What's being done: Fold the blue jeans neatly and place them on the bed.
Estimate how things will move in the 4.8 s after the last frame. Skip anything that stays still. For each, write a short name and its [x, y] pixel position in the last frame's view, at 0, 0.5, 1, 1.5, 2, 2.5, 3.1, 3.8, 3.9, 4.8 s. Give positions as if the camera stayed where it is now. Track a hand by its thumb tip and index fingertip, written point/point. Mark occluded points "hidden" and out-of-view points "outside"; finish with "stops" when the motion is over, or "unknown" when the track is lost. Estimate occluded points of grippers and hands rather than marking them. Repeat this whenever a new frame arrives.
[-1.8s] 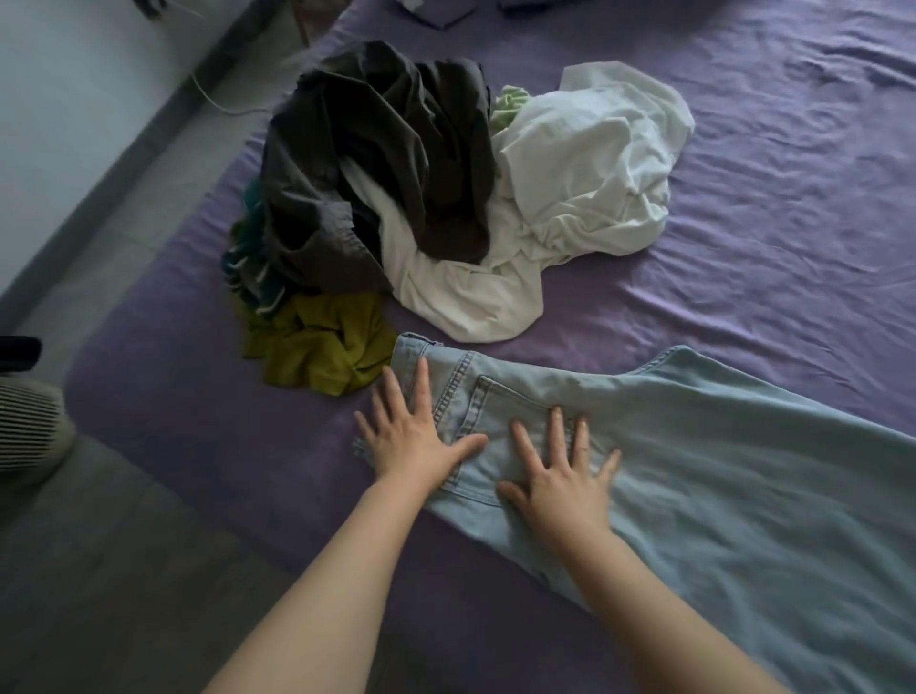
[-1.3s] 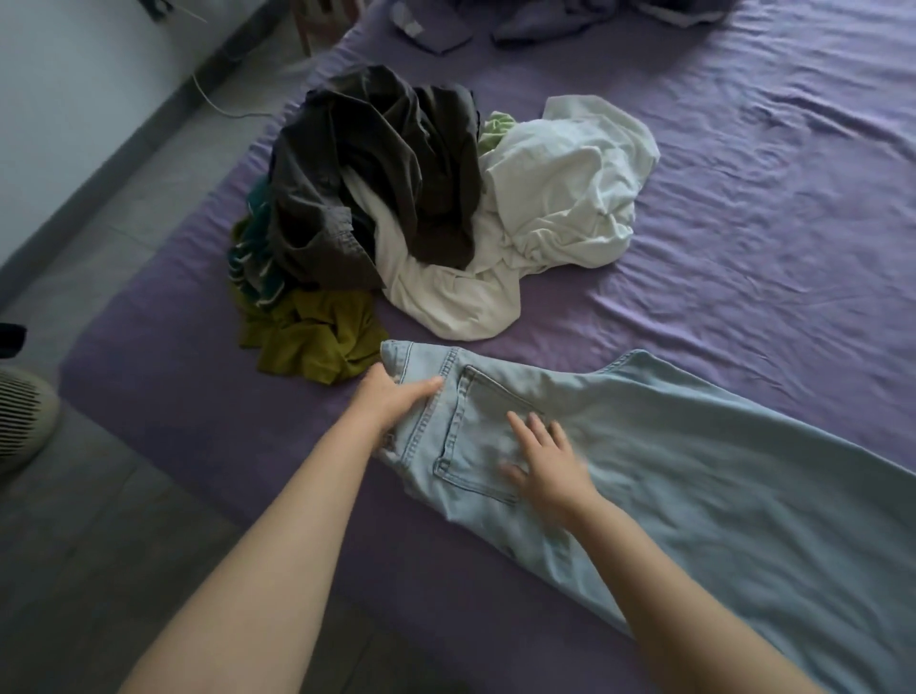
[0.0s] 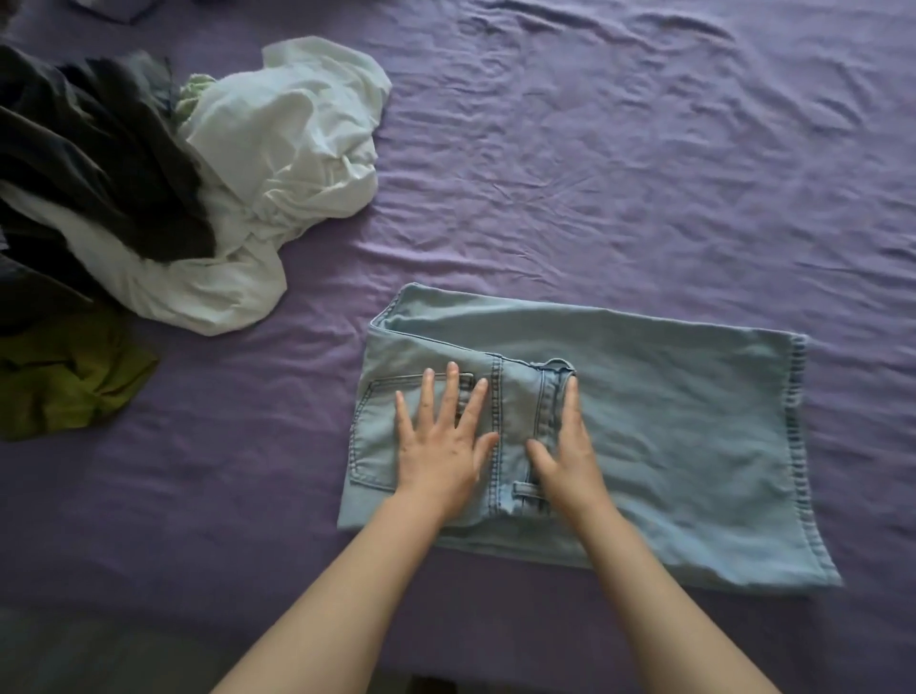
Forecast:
light blue jeans: [601, 436] [598, 432] [594, 436] [656, 452] [744, 449] [688, 444] [714, 458] outside outside outside
left hand: [492, 431]/[477, 384] [497, 426]/[483, 379] [388, 401]/[345, 375] [503, 342]/[555, 341] [740, 436]/[744, 382] [711, 473]/[683, 427] [681, 401]/[619, 402] outside outside outside
right hand: [529, 441]/[569, 374] [508, 424]/[538, 378] [452, 426]/[472, 375] [507, 403]/[520, 314] [830, 451]/[843, 379] [749, 448]/[765, 416] [778, 443]/[809, 431] outside outside outside

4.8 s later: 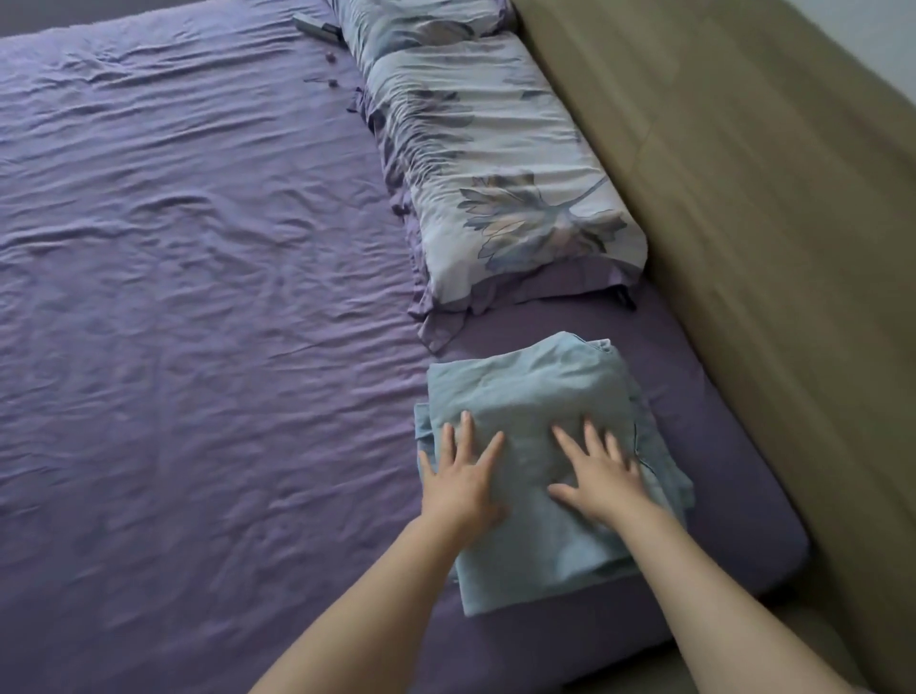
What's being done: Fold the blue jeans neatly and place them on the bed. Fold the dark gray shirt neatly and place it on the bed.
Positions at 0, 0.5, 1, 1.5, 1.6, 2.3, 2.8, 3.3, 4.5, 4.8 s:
light blue jeans: [537, 469] [123, 669] stops
left hand: [504, 506]/[499, 428] [446, 504]/[420, 446] outside outside outside outside outside outside unknown
right hand: [546, 482]/[553, 419] [497, 480]/[516, 429] [92, 673]/[163, 596] outside outside outside outside outside unknown

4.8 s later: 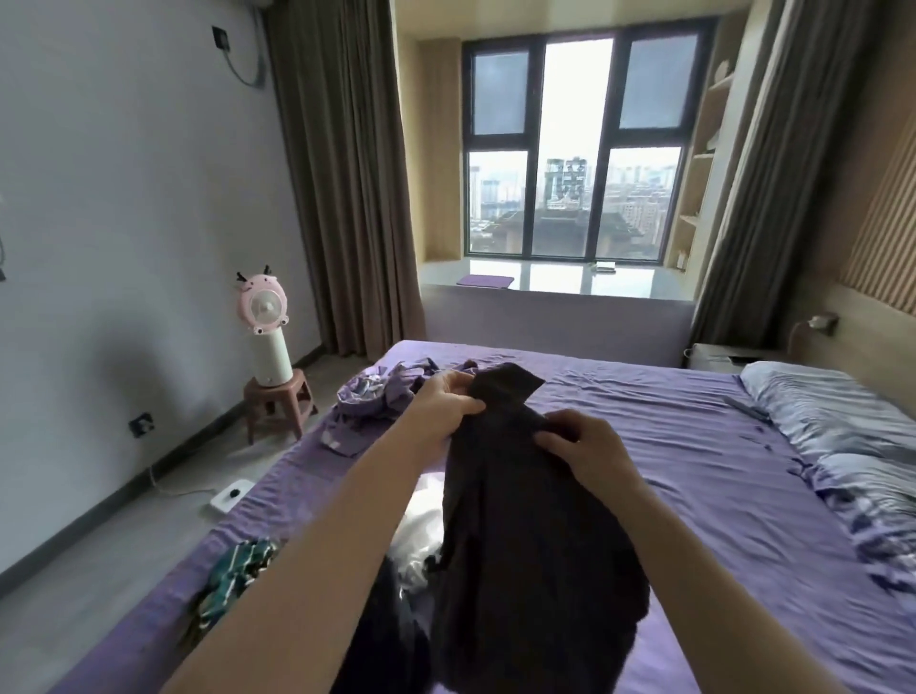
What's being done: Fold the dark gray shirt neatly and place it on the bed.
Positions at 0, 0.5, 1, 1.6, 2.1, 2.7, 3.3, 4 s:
dark gray sleeveless shirt: [532, 544] [550, 565] [514, 567] [527, 531] [548, 540] [566, 611] [644, 587] [683, 627]
left hand: [480, 410]/[486, 388] [533, 408]/[545, 400] [520, 401]/[523, 397] [489, 388]/[479, 388] [480, 401]/[461, 404] [569, 440]/[577, 439] [626, 395]/[614, 423] [635, 413]/[641, 434]
right hand: [534, 438]/[534, 423] [543, 449]/[552, 412] [544, 410]/[544, 400] [593, 437]/[583, 433] [597, 398]/[598, 403] [591, 438]/[588, 437] [689, 514]/[725, 492] [751, 490]/[758, 459]

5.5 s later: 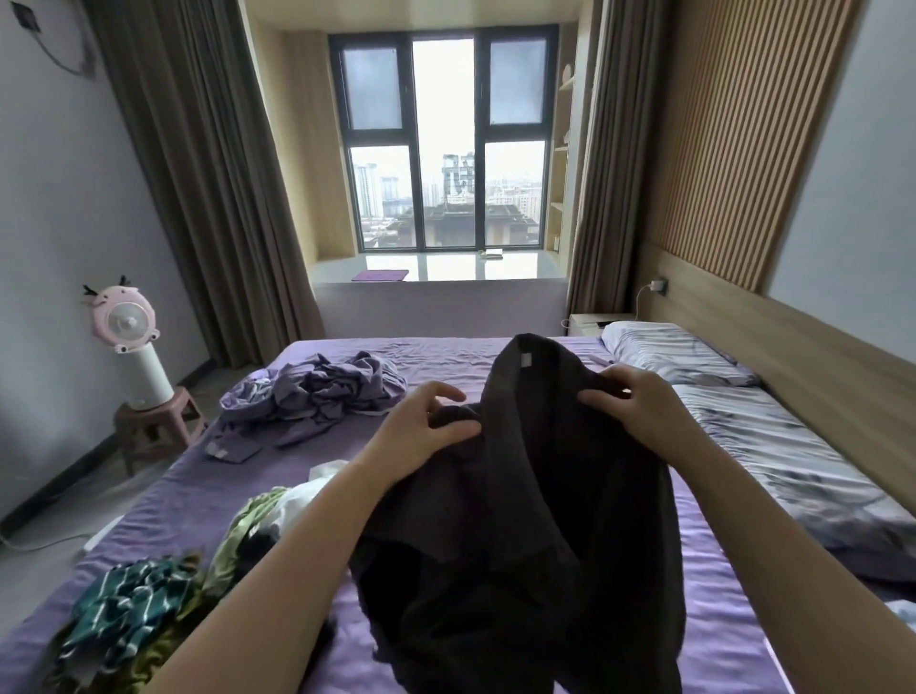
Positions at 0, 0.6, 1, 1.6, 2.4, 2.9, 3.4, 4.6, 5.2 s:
dark gray sleeveless shirt: [537, 537] [546, 553] [545, 562] [539, 621] [504, 638] [500, 637] [489, 612] [492, 614] [505, 618]
left hand: [476, 424]/[466, 400] [450, 426]/[450, 422] [438, 442]/[443, 447] [463, 527]/[462, 527] [456, 532]/[458, 533] [443, 572]/[449, 567] [411, 544]/[422, 533] [452, 570]/[442, 540] [531, 534]/[538, 516]
right hand: [575, 396]/[582, 386] [598, 411]/[597, 422] [590, 434]/[605, 450] [578, 506]/[587, 512] [545, 531]/[548, 531] [479, 548]/[490, 553] [483, 540]/[484, 534] [465, 551]/[468, 528] [547, 545]/[560, 544]

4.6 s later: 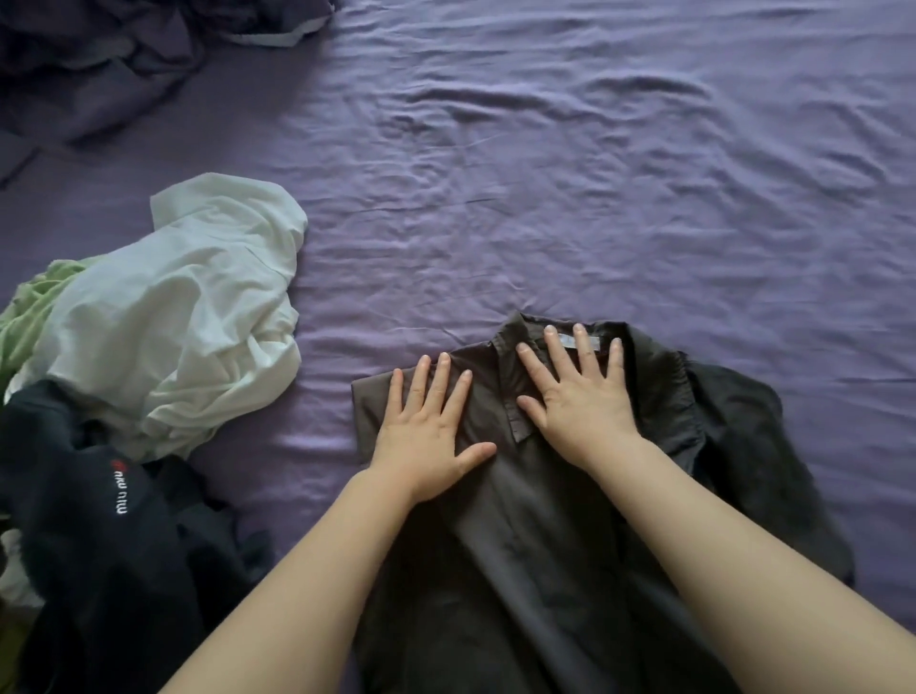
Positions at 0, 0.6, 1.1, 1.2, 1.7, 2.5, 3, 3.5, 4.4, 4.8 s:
dark gray sleeveless shirt: [587, 537] [626, 574] [647, 553] [638, 545] [616, 519] [616, 524] [638, 525] [619, 526] [622, 545] [619, 540]
left hand: [494, 435]/[467, 363] [694, 379]/[713, 330] [695, 355]/[653, 291] [690, 326]/[670, 259] [726, 392]/[707, 348] [592, 440]/[583, 392] [628, 339]/[618, 331] [600, 456]/[580, 414] [599, 439]/[594, 430] [604, 435]/[606, 425]
right hand: [518, 390]/[523, 336] [747, 418]/[778, 414] [806, 402]/[786, 392] [796, 417]/[800, 395] [765, 381]/[780, 358] [687, 420]/[681, 375] [675, 435]/[688, 372] [629, 450]/[633, 401] [618, 453]/[616, 442] [614, 430]/[607, 426]

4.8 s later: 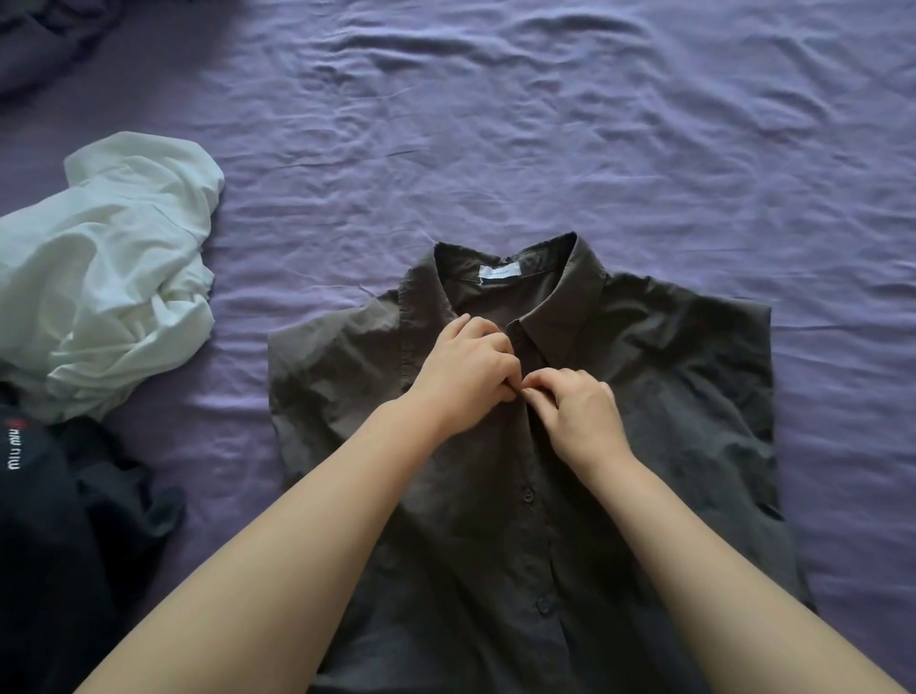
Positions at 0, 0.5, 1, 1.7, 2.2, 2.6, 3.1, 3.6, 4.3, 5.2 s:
left hand: [513, 390]/[519, 380] [508, 410]/[506, 395] [514, 388]/[499, 395] [510, 379]/[512, 367] [506, 381]/[505, 357] [520, 411]/[504, 401] [505, 421]/[498, 367] [514, 429]/[482, 367] [386, 688]/[303, 617] outside
right hand: [525, 385]/[521, 381] [524, 378]/[520, 380] [524, 391]/[516, 384] [530, 390]/[520, 379] [527, 381]/[530, 370] [529, 386]/[526, 381] [536, 421]/[541, 394] [542, 472]/[554, 401] outside/[487, 651] outside

